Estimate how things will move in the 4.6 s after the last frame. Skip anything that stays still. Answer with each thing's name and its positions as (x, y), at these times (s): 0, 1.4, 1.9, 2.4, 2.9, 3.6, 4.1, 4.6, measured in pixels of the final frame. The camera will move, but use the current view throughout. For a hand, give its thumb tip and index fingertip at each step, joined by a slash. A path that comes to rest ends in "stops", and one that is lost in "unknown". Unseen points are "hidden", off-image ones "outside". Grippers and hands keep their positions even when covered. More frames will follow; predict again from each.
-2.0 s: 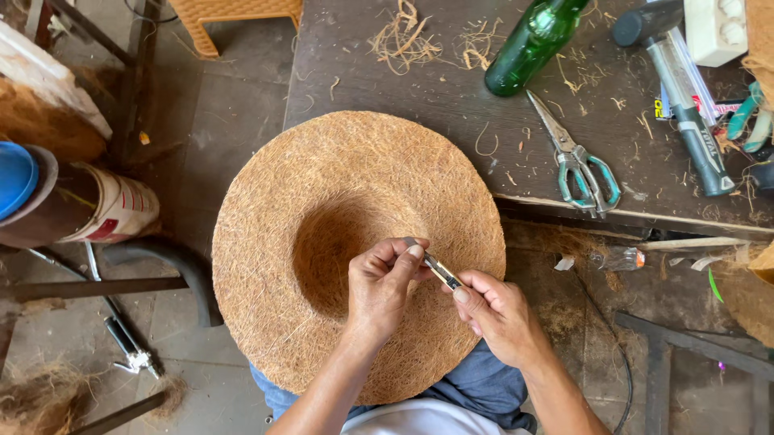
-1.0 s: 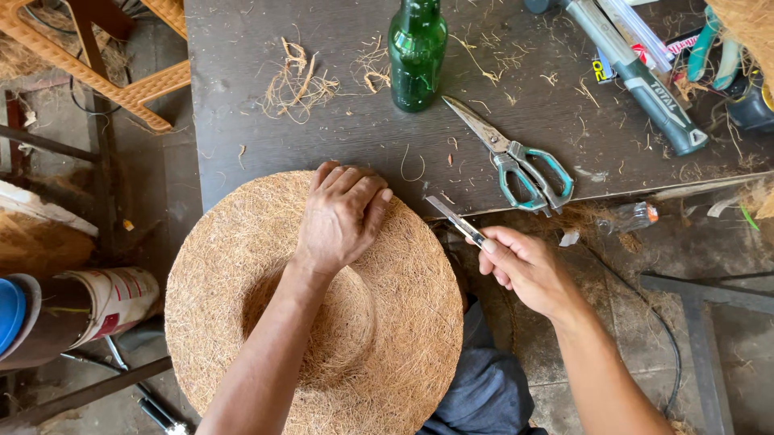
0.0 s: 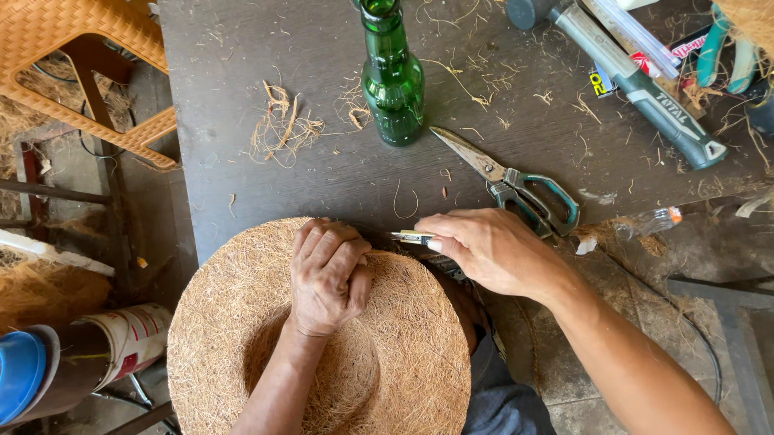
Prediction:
tan coconut-fiber hat on a dark backing: (319, 358) (328, 352) (328, 353) (329, 351) (341, 342) (345, 333) stops
cream and black utility knife: (418, 238) (418, 233) (443, 261) (445, 244) (463, 283) (446, 266) (481, 300) (477, 321)
left hand: (355, 257)/(370, 254) (361, 261)/(366, 264) (360, 263)/(366, 265) (359, 262)/(365, 265) (396, 282)/(423, 235) (392, 292)/(401, 282) (386, 295)/(398, 286) (424, 300)/(451, 276)
right hand: (432, 238)/(415, 226) (445, 245)/(417, 225) (469, 258)/(448, 250) (469, 252)/(446, 240) (494, 297)/(469, 274) (476, 284)/(447, 257) (508, 311)/(480, 288) (520, 346)/(479, 318)

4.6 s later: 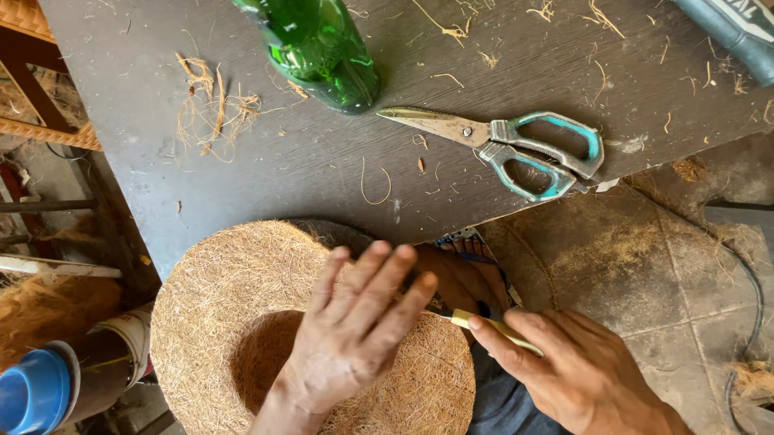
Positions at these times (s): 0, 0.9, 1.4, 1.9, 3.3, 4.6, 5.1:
cream and black utility knife: (469, 321) (471, 295) (492, 319) (487, 301) (482, 322) (362, 258) (461, 309)
left hand: (402, 305)/(430, 276) (399, 326)/(408, 312) (401, 322)/(406, 314) (402, 326)/(405, 316) (405, 327)/(411, 315) (327, 325)/(329, 294) (330, 317)/(332, 292)
right hand: (523, 345)/(469, 322) (503, 318)/(477, 285) (527, 334)/(495, 307) (521, 322)/(494, 291) (522, 342)/(484, 316) (391, 265)/(367, 256) (502, 319)/(464, 304)

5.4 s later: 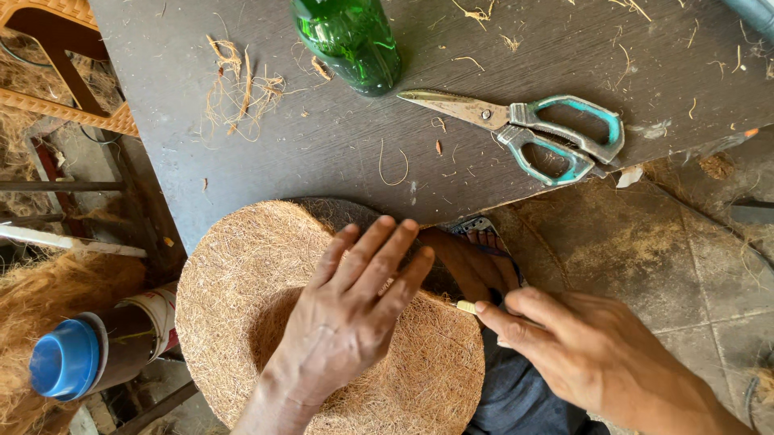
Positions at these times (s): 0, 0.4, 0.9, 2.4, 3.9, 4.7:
tan coconut-fiber hat on a dark backing: (329, 336) (330, 331) (332, 333) (331, 343) (331, 335) (270, 417)
cream and black utility knife: (469, 308) (493, 299) (461, 281) (485, 313) (473, 280) (352, 189)
left hand: (395, 287)/(429, 253) (394, 307)/(401, 294) (387, 313)/(397, 300) (425, 350)/(433, 337) (182, 365)/(168, 343) (258, 349)/(194, 317)
right hand: (532, 337)/(477, 309) (531, 321)/(501, 292) (498, 300)/(469, 274) (520, 340)/(493, 306) (485, 308)/(476, 291) (373, 207)/(370, 200)

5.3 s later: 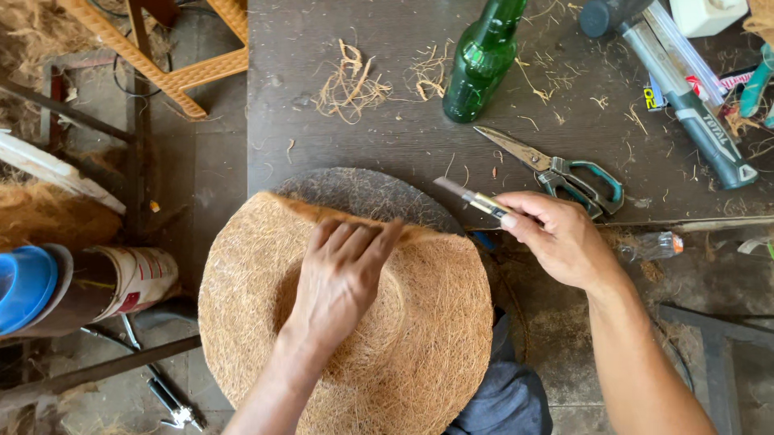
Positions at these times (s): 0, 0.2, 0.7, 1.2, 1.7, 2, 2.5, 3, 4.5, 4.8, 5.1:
tan coconut-fiber hat on a dark backing: (346, 312) (348, 302) (352, 295) (358, 292) (355, 278) (352, 274) (351, 275) (351, 278) (365, 299) (371, 295) (375, 290)
cream and black utility knife: (486, 204) (460, 209) (475, 238) (476, 214) (448, 201) (396, 186) (457, 208) (395, 196) (515, 257) (492, 245) (471, 247)
left hand: (374, 241)/(396, 228) (390, 252)/(393, 240) (392, 254)/(395, 245) (392, 253)/(397, 247) (388, 255)/(393, 251) (381, 258)/(391, 252) (380, 263)/(392, 253) (384, 263)/(392, 255) (459, 256)/(452, 271) (431, 308)/(436, 295) (436, 302)/(440, 294)
right hand: (508, 219)/(494, 202) (481, 219)/(469, 199) (494, 239)/(478, 231) (500, 220)/(483, 206) (476, 206)/(453, 192) (423, 189)/(401, 181) (482, 202)/(462, 203) (419, 197)/(400, 192) (540, 273)/(528, 252) (520, 255)/(503, 238) (500, 259)/(483, 243)

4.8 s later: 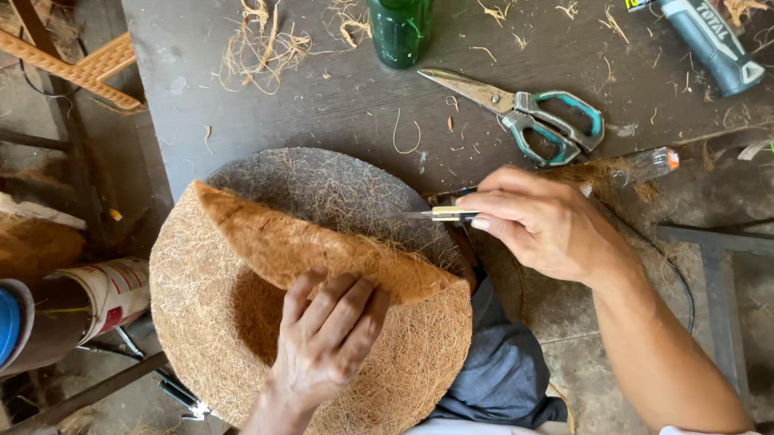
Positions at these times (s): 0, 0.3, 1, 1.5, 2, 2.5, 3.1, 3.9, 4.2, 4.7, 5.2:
tan coconut-fiber hat on a dark backing: (310, 300) (312, 295) (331, 289) (330, 293) (330, 295) (333, 295) (335, 294) (332, 299) (339, 296) (335, 299) (332, 299)
cream and black utility knife: (447, 214) (426, 219) (491, 290) (488, 262) (429, 238) (502, 291) (512, 291) (509, 324) (541, 303) (440, 258) (431, 250)
left hand: (382, 300)/(385, 287) (384, 294)/(388, 285) (443, 270)/(475, 225) (411, 298)/(418, 276) (408, 319)/(414, 286) (410, 320)/(418, 288) (408, 321)/(415, 290) (467, 300)/(503, 259) (442, 315)/(436, 290) (431, 346)/(436, 311) (426, 350)/(434, 313)
right hand: (479, 220)/(458, 204) (460, 226)/(439, 211) (534, 307)/(506, 293) (517, 277)/(503, 257) (456, 254)/(440, 234) (547, 299)/(518, 286) (547, 300)/(523, 285) (542, 347)/(522, 328) (572, 327)/(566, 298) (469, 272)/(452, 255) (457, 266)/(441, 247)

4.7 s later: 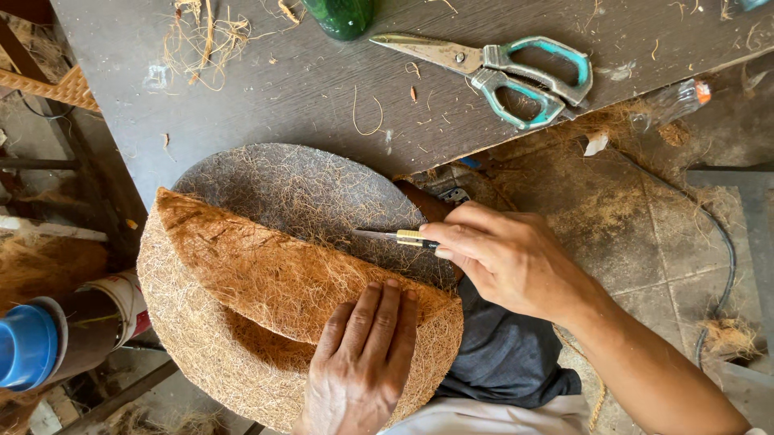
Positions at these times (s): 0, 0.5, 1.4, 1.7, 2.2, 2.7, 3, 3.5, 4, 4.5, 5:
tan coconut-fiber hat on a dark backing: (299, 296) (299, 294) (274, 301) (279, 297) (286, 292) (287, 290) (288, 290) (287, 292) (283, 319) (309, 299) (248, 356)
cream and black utility knife: (412, 238) (399, 232) (309, 211) (488, 87) (400, 250) (469, 277) (493, 280) (495, 282) (445, 194) (280, 115) (334, 92)
left hand: (405, 334)/(411, 296) (401, 338)/(409, 298) (388, 337)/(395, 306) (387, 343)/(396, 305) (388, 346)/(400, 302) (391, 343)/(401, 302) (389, 343)/(402, 299) (392, 335)/(405, 297) (155, 320)/(72, 316) (234, 408)/(177, 392) (266, 233)/(221, 146)
right hand: (446, 250)/(424, 233) (430, 245)/(409, 227) (344, 229)/(335, 210) (487, 133)/(505, 100) (427, 260)/(405, 238) (508, 286)/(473, 266) (534, 286)/(496, 263) (529, 292)/(497, 268) (438, 233)/(443, 220) (313, 160)/(309, 151) (340, 138)/(339, 126)

